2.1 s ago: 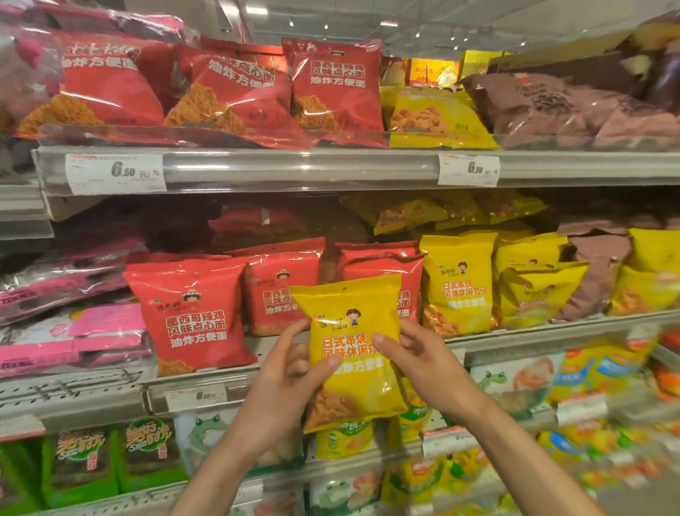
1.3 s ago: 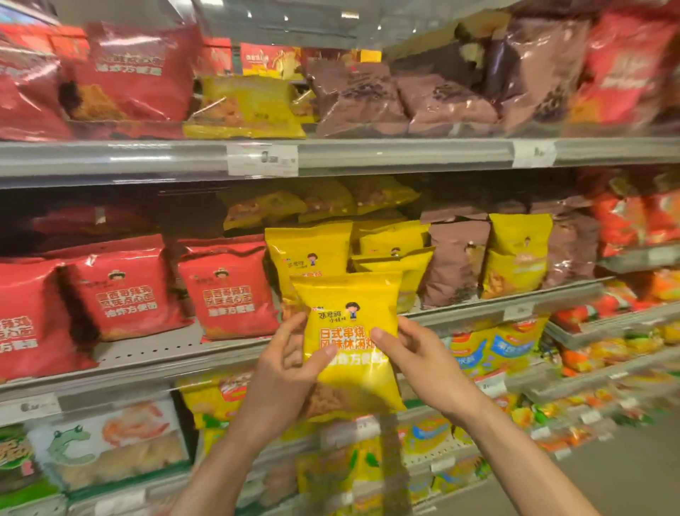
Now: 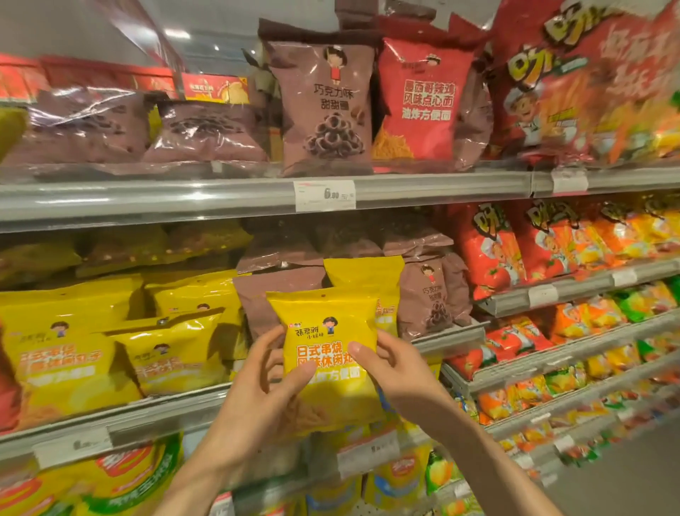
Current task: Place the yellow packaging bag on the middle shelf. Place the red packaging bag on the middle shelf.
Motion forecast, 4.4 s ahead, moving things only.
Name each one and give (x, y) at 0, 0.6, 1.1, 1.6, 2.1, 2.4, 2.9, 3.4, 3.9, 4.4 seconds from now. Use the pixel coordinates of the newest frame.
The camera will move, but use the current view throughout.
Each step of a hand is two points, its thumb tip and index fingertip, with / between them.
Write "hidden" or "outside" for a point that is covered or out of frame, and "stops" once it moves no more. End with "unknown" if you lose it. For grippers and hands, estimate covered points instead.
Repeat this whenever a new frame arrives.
yellow snack bag: (330, 360) (450, 198) (380, 167) (357, 176) (347, 195) (333, 248) (231, 398) outside outside outside
red snack bag: (421, 98) (421, 98) (422, 98) (437, 77) (456, 93) (447, 180) (367, 326) (126, 418) outside outside
left hand: (319, 365)/(294, 325) (440, 206)/(410, 163) (376, 166)/(333, 127) (349, 173)/(305, 142) (334, 198)/(301, 165) (322, 258)/(291, 229) (213, 416)/(177, 385) outside outside outside
right hand: (355, 350)/(356, 356) (482, 186)/(457, 179) (427, 112)/(441, 112) (446, 91)/(453, 91) (476, 102)/(473, 99) (468, 198)/(461, 186) (383, 351)/(384, 330) (133, 451)/(148, 428) outside outside

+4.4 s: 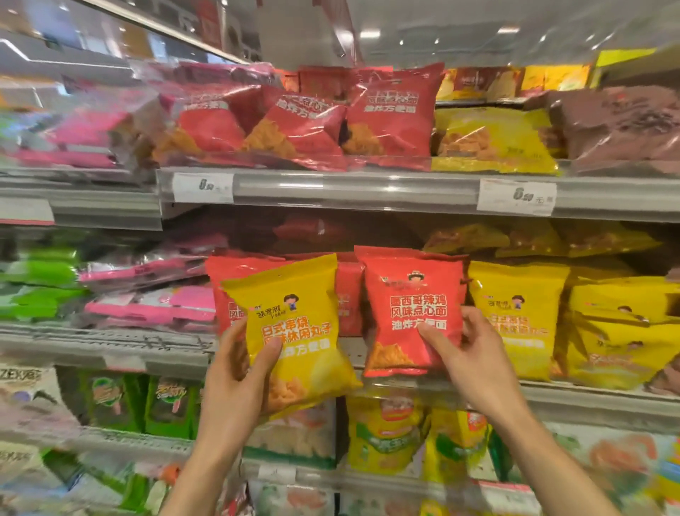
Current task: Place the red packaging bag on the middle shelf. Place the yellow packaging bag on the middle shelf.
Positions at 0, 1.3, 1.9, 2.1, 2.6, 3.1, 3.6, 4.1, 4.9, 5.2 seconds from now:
yellow snack bag: (294, 336) (300, 358) (514, 444) (612, 471) outside outside outside outside outside outside
red snack bag: (410, 312) (325, 311) stops
left hand: (283, 337)/(261, 312) (280, 368)/(267, 329) (482, 453)/(471, 400) (582, 482)/(555, 420) outside outside outside outside outside outside
right hand: (418, 327)/(437, 317) (372, 352)/(375, 349) (545, 459)/(528, 437) (654, 493)/(626, 469) outside outside outside outside outside outside

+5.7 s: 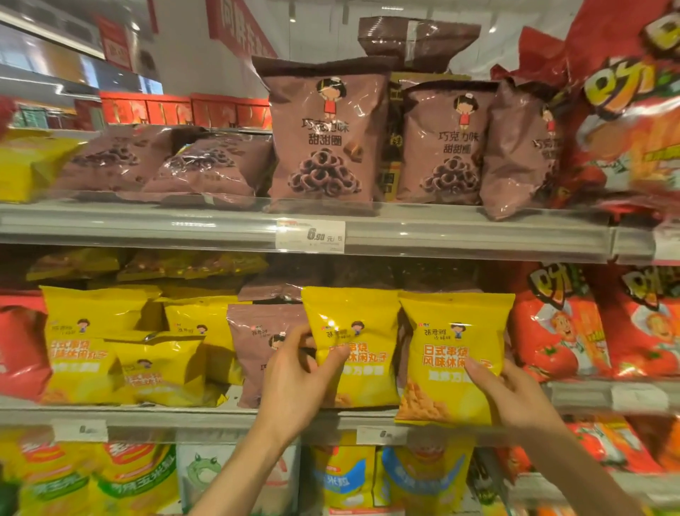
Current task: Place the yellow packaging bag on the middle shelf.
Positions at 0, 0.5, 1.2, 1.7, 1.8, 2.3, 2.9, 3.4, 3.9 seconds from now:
yellow snack bag: (452, 357) (447, 361) (448, 360) (429, 369) (417, 376) (218, 348) (172, 363) outside outside
yellow snack bag: (352, 346) (317, 365) (280, 368) (246, 376) (240, 384) (147, 384) (105, 377) (60, 347) outside
left hand: (346, 345)/(330, 331) (307, 371)/(291, 355) (274, 367)/(251, 347) (241, 385)/(213, 366) (234, 396)/(207, 373) (108, 394)/(93, 369) (44, 378)/(38, 347) (2, 350)/outside outside
right hand: (468, 363)/(459, 355) (463, 367)/(453, 354) (464, 367)/(451, 350) (455, 356)/(443, 339) (447, 363)/(435, 344) (311, 356)/(304, 344) (266, 368)/(264, 353) (142, 338)/(187, 305) (9, 95)/(52, 130)

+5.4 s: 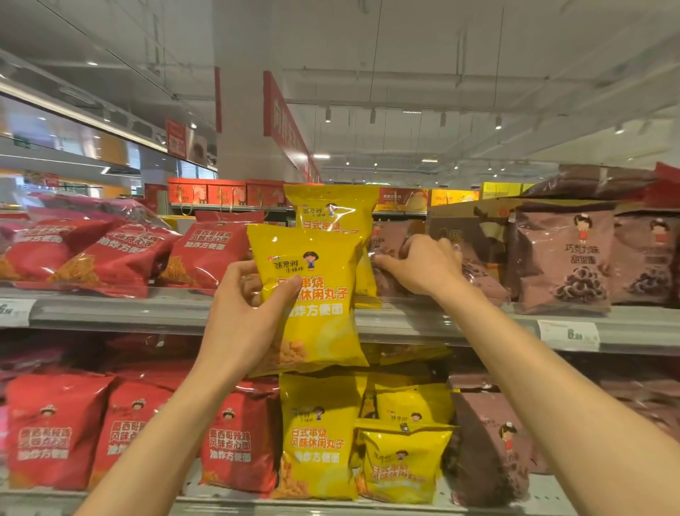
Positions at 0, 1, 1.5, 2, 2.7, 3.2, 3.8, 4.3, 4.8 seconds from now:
yellow snack bag: (308, 298) (344, 286) (351, 297) (422, 363) (490, 372) (488, 363) (478, 365) (396, 317) (360, 303)
brown chocolate snack bag: (480, 279) (439, 238) (459, 259) (559, 305) (666, 250) (651, 252) (670, 252) stops
brown chocolate snack bag: (391, 247) (391, 247) (391, 247) (391, 247) (391, 247) (391, 247) (391, 247) (391, 247) (448, 268)
left hand: (299, 277)/(275, 264) (336, 258)/(310, 249) (346, 277)/(324, 266) (436, 357)/(417, 341) (530, 366)/(491, 345) (526, 354)/(489, 334) (514, 358)/(475, 336) (435, 300)/(374, 281) (370, 285)/(335, 271)
right hand: (373, 253)/(399, 265) (472, 209)/(468, 228) (497, 244)/(491, 244) (629, 308)/(614, 301) outside outside outside (491, 278)/(489, 266) (440, 280)/(459, 248)

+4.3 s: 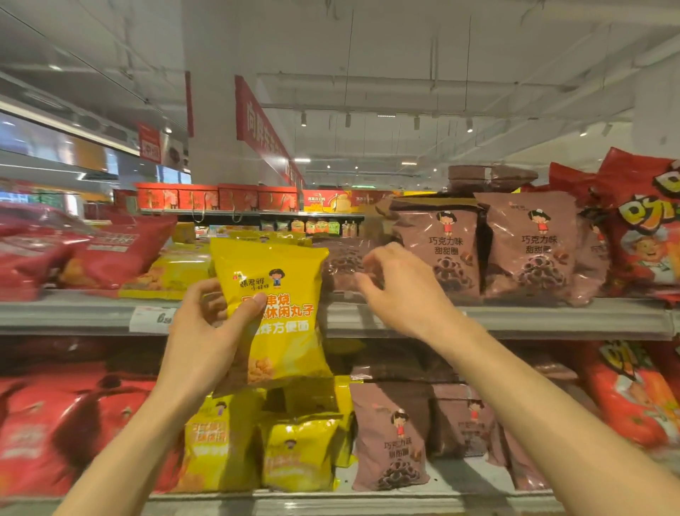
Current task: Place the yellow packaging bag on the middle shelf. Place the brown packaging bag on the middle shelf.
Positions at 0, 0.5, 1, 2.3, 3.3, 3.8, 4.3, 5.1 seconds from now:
yellow snack bag: (273, 311) (245, 299) (242, 296) (350, 269) stops
brown chocolate snack bag: (346, 266) (338, 264) (351, 237) (458, 284) (478, 443) (467, 432) (470, 433) (474, 436)
left hand: (269, 291)/(236, 276) (227, 280)/(205, 268) (221, 270)/(202, 261) (340, 244)/(323, 230) (464, 469)/(447, 436) (396, 456)/(349, 418) (400, 450)/(352, 407) (375, 500)/(368, 470)
right hand: (354, 271)/(362, 260) (320, 275)/(351, 245) (349, 272)/(368, 216) (449, 345)/(483, 268) (502, 471)/(515, 443) (477, 459)/(494, 439) (480, 457)/(496, 435) (515, 501)/(516, 486)

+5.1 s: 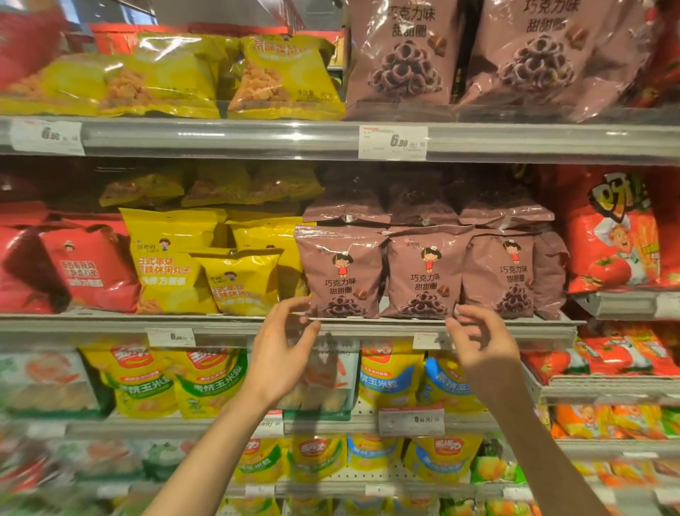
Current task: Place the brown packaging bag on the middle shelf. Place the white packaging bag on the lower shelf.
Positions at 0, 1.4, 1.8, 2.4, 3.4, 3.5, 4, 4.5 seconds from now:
white shrimp snack bag: (322, 376) (256, 363) (270, 353) (259, 359) (169, 423) (160, 446) (98, 503) outside
left hand: (315, 322)/(310, 298) (257, 348)/(242, 340) (258, 338)/(244, 335) (246, 377)/(241, 386) (218, 441)/(203, 408) (213, 455)/(197, 416) (155, 499)/(145, 456) (19, 453)/(26, 415)
right hand: (451, 326)/(455, 314) (332, 350)/(340, 355) (340, 342)/(348, 362) (339, 385)/(335, 382) (321, 424)/(320, 406) (317, 431)/(317, 412) (271, 455)/(274, 446) (138, 420)/(149, 436)

